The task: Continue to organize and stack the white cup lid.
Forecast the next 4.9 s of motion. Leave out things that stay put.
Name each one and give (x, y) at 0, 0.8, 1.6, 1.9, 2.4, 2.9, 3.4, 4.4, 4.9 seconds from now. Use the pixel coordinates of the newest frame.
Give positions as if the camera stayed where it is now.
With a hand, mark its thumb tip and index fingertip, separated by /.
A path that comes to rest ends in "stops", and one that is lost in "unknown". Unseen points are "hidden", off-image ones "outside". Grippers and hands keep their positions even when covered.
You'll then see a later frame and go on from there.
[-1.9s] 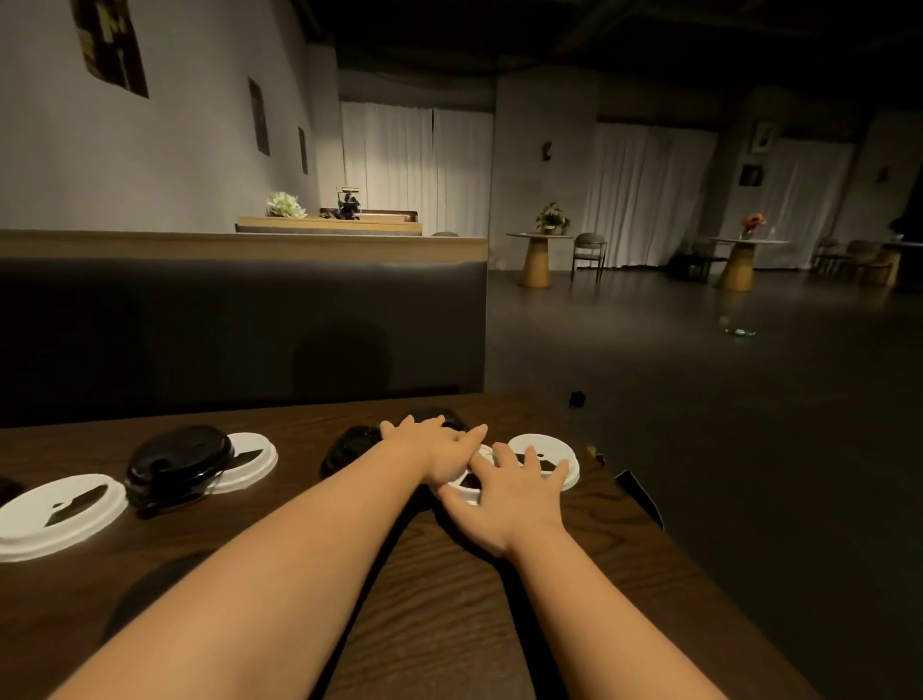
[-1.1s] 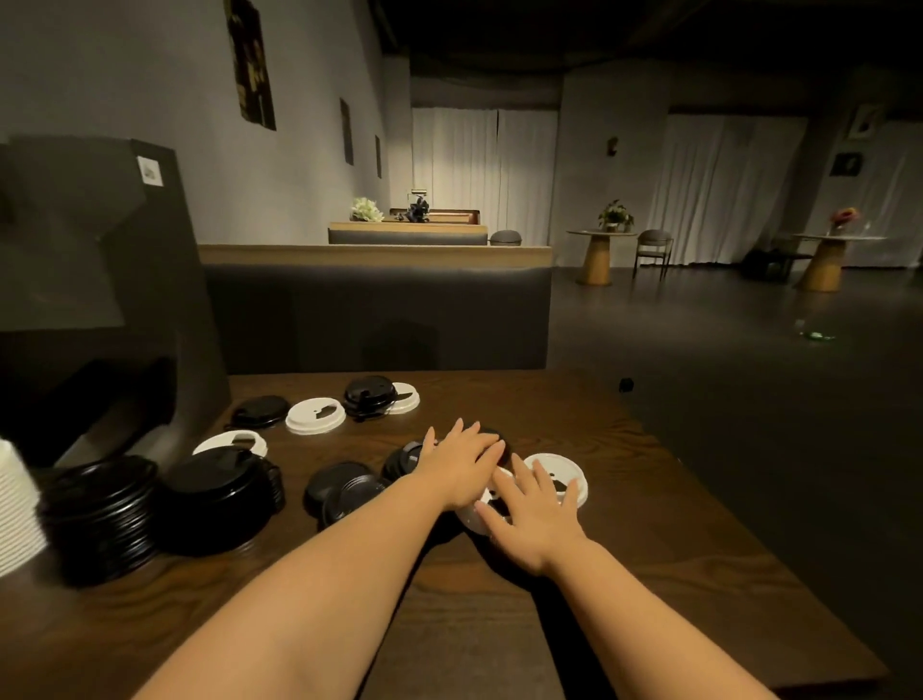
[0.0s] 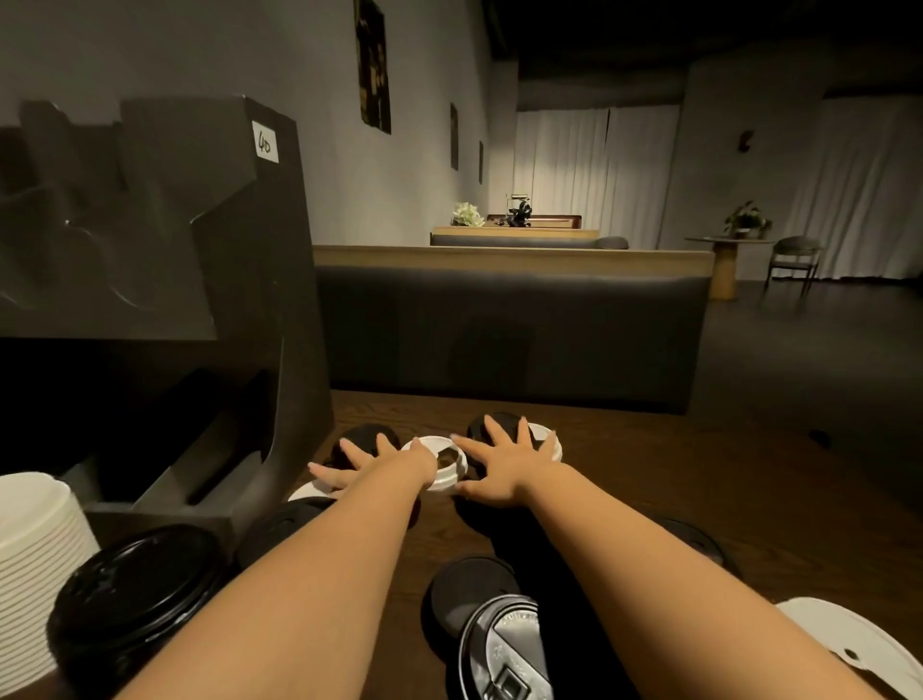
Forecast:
white cup lid: (313, 494) (414, 546) (426, 529) (465, 525) (450, 536) (465, 542) (486, 536) (494, 545) hidden
white cup lid: (437, 462) (540, 556) (543, 560) (543, 560) (543, 560) (537, 556) (556, 517) (514, 517) (525, 515)
white cup lid: (542, 442) (528, 446) (528, 446) (518, 441) (563, 473) (574, 488) hidden hidden hidden
black lid with stopper: (366, 445) (493, 487) (502, 485) (502, 485) (502, 485) (502, 485) hidden hidden hidden
black lid with stopper: (498, 433) (577, 492) hidden hidden hidden (645, 568) stops
left hand: (410, 442)/(371, 438) (517, 507)/(496, 491) (502, 488)/(504, 467) (478, 516)/(467, 481) (493, 540)/(413, 479) (506, 580)/(437, 480) (470, 536)/(468, 498) (460, 471)/(527, 488) (494, 491)/(533, 485)
right hand: (454, 484)/(453, 434) (540, 535)/(546, 515) (539, 477)/(554, 476) (516, 463)/(529, 434) (555, 488)/(563, 475) (497, 587)/(542, 528) (517, 546)/(593, 458) (464, 578)/(542, 447) (472, 572)/(548, 453)

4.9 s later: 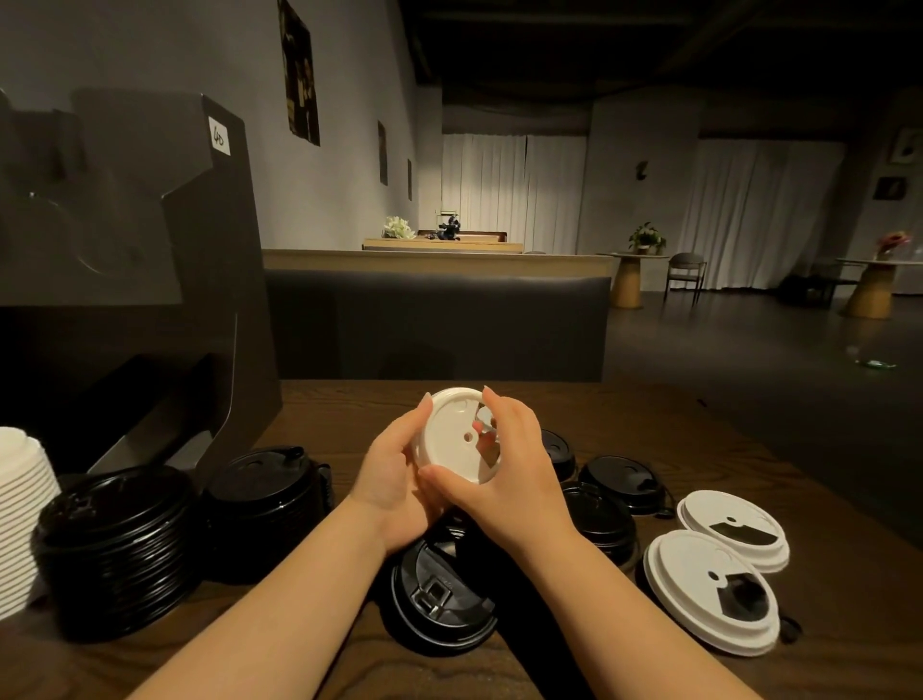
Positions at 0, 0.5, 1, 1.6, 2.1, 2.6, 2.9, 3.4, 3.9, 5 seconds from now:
white cup lid: (461, 434) (468, 443) (490, 456) (503, 463) (452, 450) hidden hidden hidden hidden hidden
white cup lid: (711, 589) (711, 589) (711, 589) (654, 513) (478, 465) (483, 473) (480, 475) (489, 466) (488, 457) (27, 348)
left hand: (436, 401)/(466, 407) (467, 429)/(462, 418) (495, 440)/(494, 424) (470, 403)/(504, 423) (450, 405)/(491, 430) (447, 396)/(502, 439) (463, 401)/(498, 433) (480, 422)/(500, 429) (480, 427)/(474, 415) (22, 384)/(40, 367)
right hand: (421, 466)/(476, 379) (485, 434)/(490, 398) (563, 474)/(566, 447) (596, 514)/(672, 432) (432, 510)/(503, 411) (444, 522)/(500, 418) (448, 527)/(497, 412) (457, 504)/(526, 405) (506, 480)/(528, 424) (49, 396)/(110, 364)

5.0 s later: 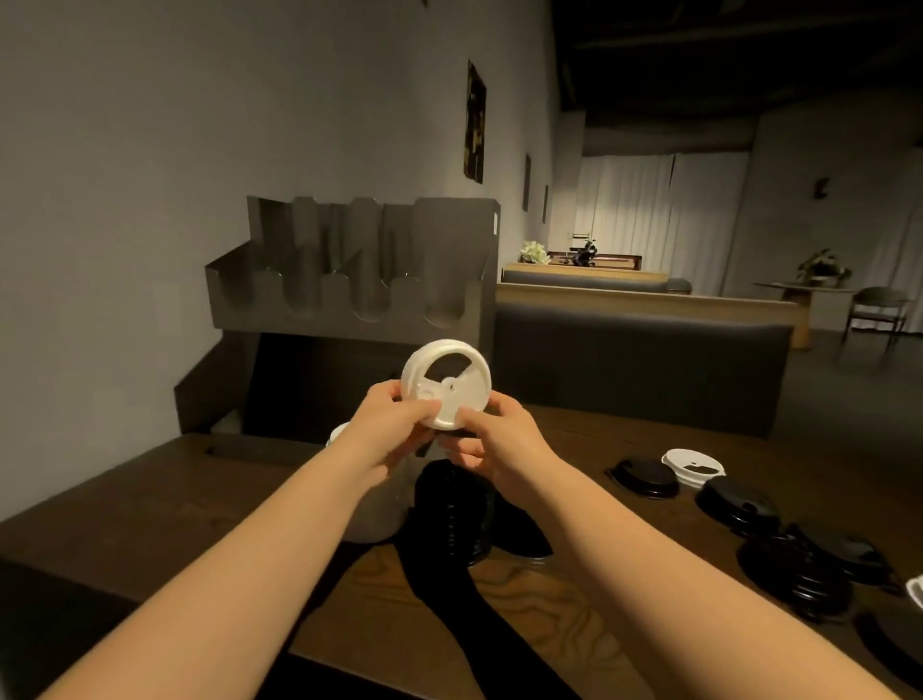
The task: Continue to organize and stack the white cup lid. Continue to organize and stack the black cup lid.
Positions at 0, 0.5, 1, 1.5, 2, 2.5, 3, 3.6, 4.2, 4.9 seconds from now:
white cup lid: (447, 384) (386, 375) (367, 406) (358, 424) (367, 426) (372, 429) (376, 431) stops
left hand: (438, 404)/(435, 393) (359, 346)/(372, 352) (343, 393)/(335, 420) (329, 405)/(315, 421) (345, 405)/(338, 421) (346, 409)/(331, 418) (350, 404)/(354, 411) (354, 413)/(363, 414) (633, 554)/(625, 524) (730, 591)/(671, 519)
right hand: (449, 413)/(460, 392) (402, 385)/(425, 367) (381, 396)/(372, 400) (377, 402)/(384, 411) (389, 403)/(395, 417) (399, 413)/(398, 415) (382, 420)/(385, 411) (395, 416)/(395, 405) (645, 523)/(634, 486) (703, 537)/(714, 503)

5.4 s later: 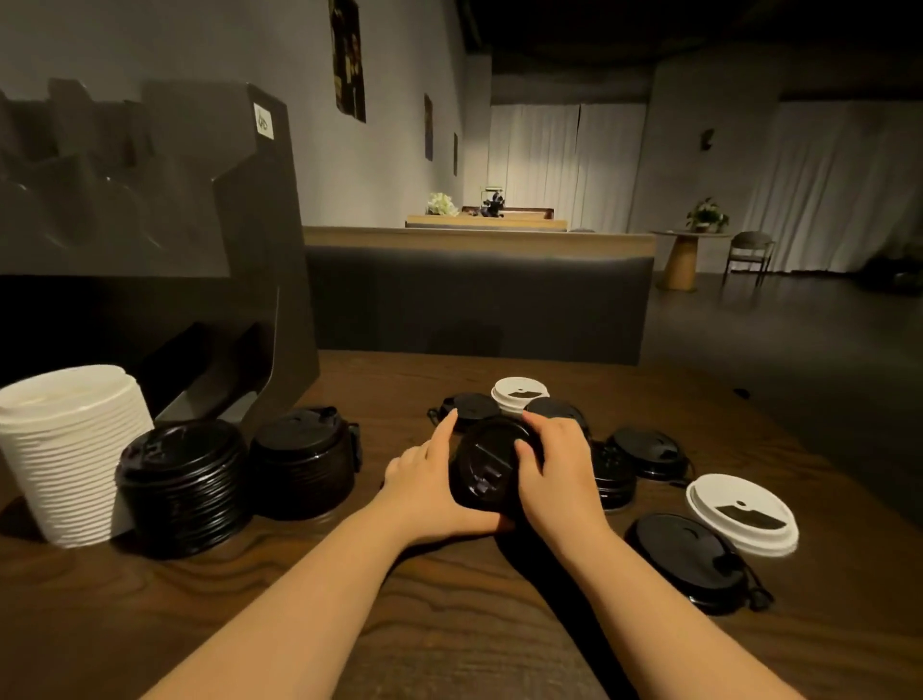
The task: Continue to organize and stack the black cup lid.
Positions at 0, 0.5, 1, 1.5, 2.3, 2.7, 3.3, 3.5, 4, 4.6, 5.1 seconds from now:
black flip-tab lid: (495, 463) (590, 397) (528, 430) (471, 419) (440, 431) (437, 430) (430, 416) (441, 414) (449, 432) hidden hidden
black flip-tab lid: (609, 469) (609, 469) (609, 469) (609, 469) (519, 471) (471, 516) (488, 466) (520, 435) (465, 460) (470, 456) (439, 414)
black lid with stopper: hidden hidden hidden hidden hidden (452, 550) (455, 520) stops
black lid with stopper: hidden (507, 467) (467, 462) hidden hidden hidden hidden hidden hidden (400, 448) (400, 448)
black lid with stopper: (557, 416) (557, 416) (557, 416) (557, 416) (557, 416) (557, 416) (557, 416) (557, 416) (557, 416) (557, 416) (540, 426)
left hand: (508, 515)/(457, 406) (493, 495)/(497, 449) (488, 494)/(455, 431) (458, 423)/(452, 410) (414, 409)/(429, 413) (421, 422)/(420, 419) (415, 412)/(418, 401) (420, 406)/(429, 393) (437, 407)/(473, 417) (462, 418)/(478, 414) (428, 397)/(426, 388)
right hand: (518, 430)/(520, 399) (608, 419)/(618, 398) (555, 438)/(560, 405) (511, 450)/(513, 448) (521, 437)/(548, 406) (489, 467)/(491, 428) (470, 512)/(505, 415) (499, 470)/(540, 377) (459, 511)/(483, 396) (467, 478)/(494, 397) (535, 438)/(553, 402)

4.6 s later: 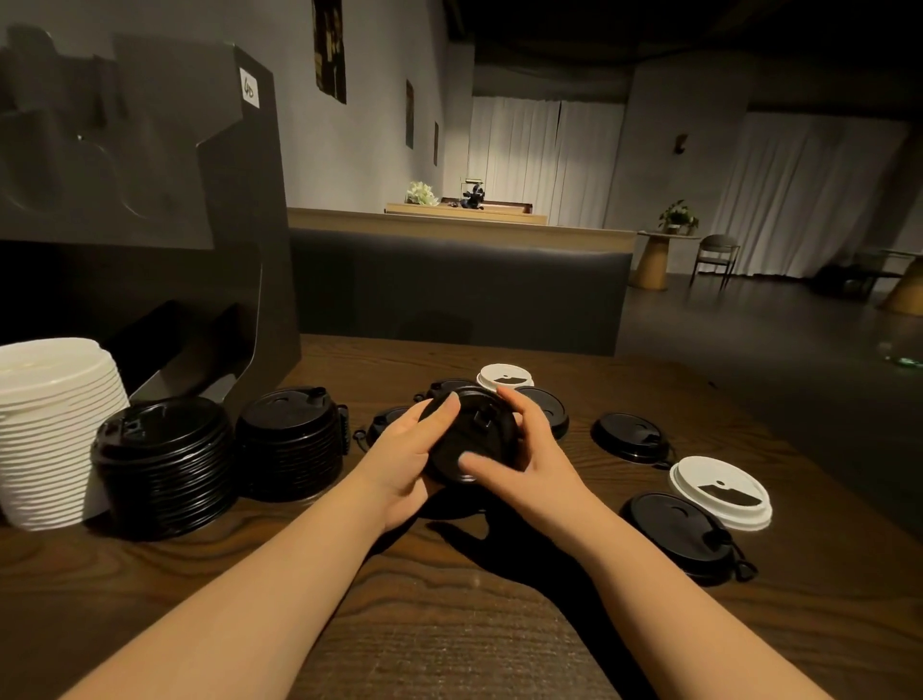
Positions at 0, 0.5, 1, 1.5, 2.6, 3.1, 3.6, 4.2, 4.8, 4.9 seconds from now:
black flip-tab lid: (470, 433) (436, 392) (403, 392) (473, 421) (421, 395) (421, 395) (432, 393) (451, 410) (493, 403) (494, 399)
black lid with stopper: (542, 410) (528, 412) (532, 421) (542, 427) (566, 442) (587, 440) (630, 472) stops
black flip-tab lid: hidden hidden hidden hidden (537, 431) (537, 431) (537, 432) (520, 467) (510, 430) (506, 424)
left hand: (457, 399)/(471, 396) (422, 378)/(417, 370) (408, 403)/(382, 393) (476, 426)/(470, 412) (393, 382)/(409, 388) (391, 382)/(405, 387) (416, 392)/(414, 384) (449, 423)/(447, 412) (485, 421)/(503, 401) (479, 408)/(504, 398)
right hand: (461, 458)/(488, 379) (526, 421)/(543, 386) (526, 455)/(529, 414) (514, 443)/(501, 428) (544, 455)/(587, 428) (556, 445)/(585, 415) (548, 451)/(555, 399) (505, 480)/(537, 471) (505, 406)/(508, 403) (511, 403)/(487, 417)

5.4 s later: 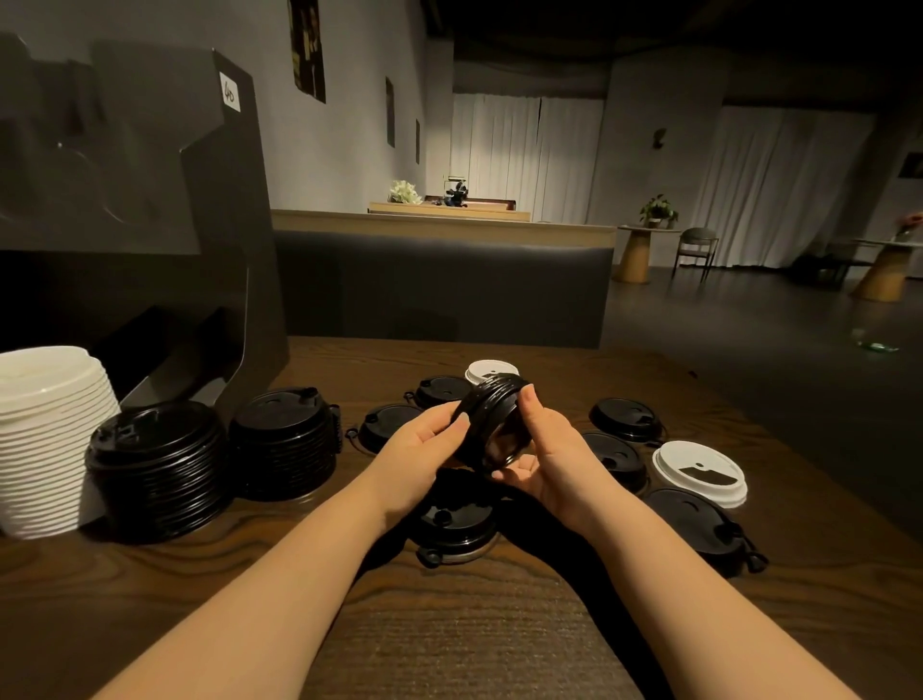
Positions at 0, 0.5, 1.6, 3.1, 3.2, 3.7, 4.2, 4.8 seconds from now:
black flip-tab lid: (490, 419) (473, 414) (282, 349) (164, 418) (178, 411) (165, 420) stops
black lid with stopper: (456, 522) (456, 522) (456, 522) (456, 522) (456, 522) (456, 522) (482, 455) (471, 432)
black lid with stopper: (614, 460) (614, 460) (614, 460) (614, 460) (614, 460) (614, 460) (614, 460) (541, 425)
left hand: (469, 407)/(496, 401) (461, 411)/(460, 382) (149, 347)/(143, 314) (150, 403)/(146, 400) (162, 397)/(163, 387) (435, 508)/(417, 447) (520, 482)/(450, 410) (496, 445)/(438, 388)
right hand: (516, 386)/(487, 408) (491, 411)/(497, 410) (304, 358)/(329, 324) (182, 383)/(193, 384) (203, 366)/(215, 361) (488, 454)/(517, 432) (552, 481)/(584, 427) (517, 445)/(549, 432)

